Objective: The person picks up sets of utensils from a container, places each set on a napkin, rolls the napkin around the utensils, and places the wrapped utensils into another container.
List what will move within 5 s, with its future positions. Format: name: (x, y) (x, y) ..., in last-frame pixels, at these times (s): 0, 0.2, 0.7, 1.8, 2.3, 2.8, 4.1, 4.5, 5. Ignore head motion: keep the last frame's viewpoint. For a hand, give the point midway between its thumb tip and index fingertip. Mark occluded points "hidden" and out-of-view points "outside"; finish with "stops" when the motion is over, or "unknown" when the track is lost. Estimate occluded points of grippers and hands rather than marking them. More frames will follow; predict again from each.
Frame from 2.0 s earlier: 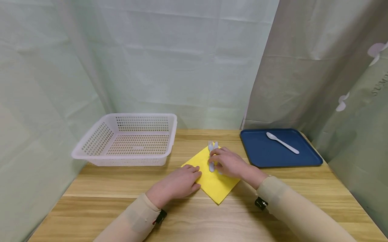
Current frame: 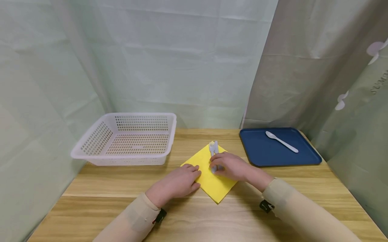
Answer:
pale plastic spoon: (281, 141) (281, 141) (281, 141) (281, 141) (281, 141) (281, 141) (278, 142) (276, 145) (276, 147)
right hand: (207, 171) (211, 163) (226, 152) (253, 144) (262, 143) unknown

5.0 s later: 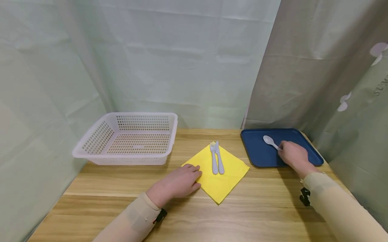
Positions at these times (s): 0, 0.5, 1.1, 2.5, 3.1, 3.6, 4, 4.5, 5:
pale plastic spoon: (278, 148) (278, 146) (266, 143) (236, 149) (232, 153) (230, 154) (228, 155) stops
right hand: (275, 151) (274, 149) (258, 146) (225, 152) (223, 155) (222, 157) stops

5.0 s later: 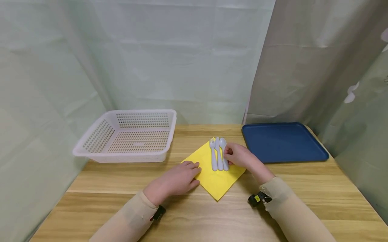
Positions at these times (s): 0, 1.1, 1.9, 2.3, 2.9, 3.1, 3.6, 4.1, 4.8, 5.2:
right hand: (219, 157) (219, 158) (220, 166) (221, 171) (224, 178) (223, 180) (224, 185) (223, 189) stops

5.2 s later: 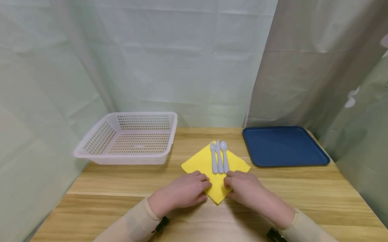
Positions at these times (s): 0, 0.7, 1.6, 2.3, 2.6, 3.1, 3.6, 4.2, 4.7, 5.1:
yellow napkin: (216, 172) (217, 171) (216, 171) (216, 170) (216, 169) (216, 168) (216, 168) (216, 167) (216, 165) (216, 163)
left hand: (201, 194) (201, 193) (203, 193) (201, 189) (202, 187) (202, 184) (201, 183) (201, 172) (200, 170) (198, 167)
right hand: (222, 195) (222, 190) (221, 189) (222, 187) (221, 188) (225, 191) (224, 183) (223, 176) (221, 168) (221, 164)

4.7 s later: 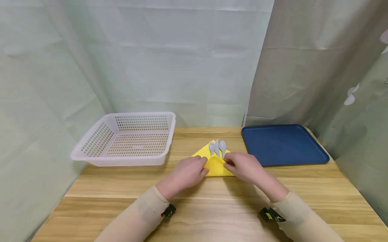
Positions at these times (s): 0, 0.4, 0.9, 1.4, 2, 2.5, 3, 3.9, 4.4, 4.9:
left hand: (199, 170) (197, 167) (197, 165) (196, 164) (195, 164) (198, 161) (209, 171) (213, 178) (216, 178) (217, 178)
right hand: (221, 167) (220, 164) (221, 162) (222, 163) (222, 162) (222, 161) (221, 169) (224, 171) (227, 171) (233, 172)

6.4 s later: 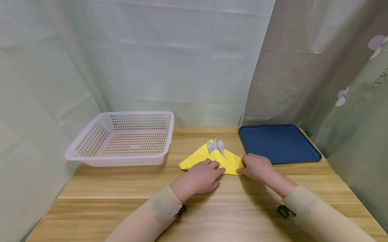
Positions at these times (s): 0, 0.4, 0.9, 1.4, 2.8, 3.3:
right hand: (235, 171) (235, 174) (232, 170) (232, 173) (226, 168) (220, 167)

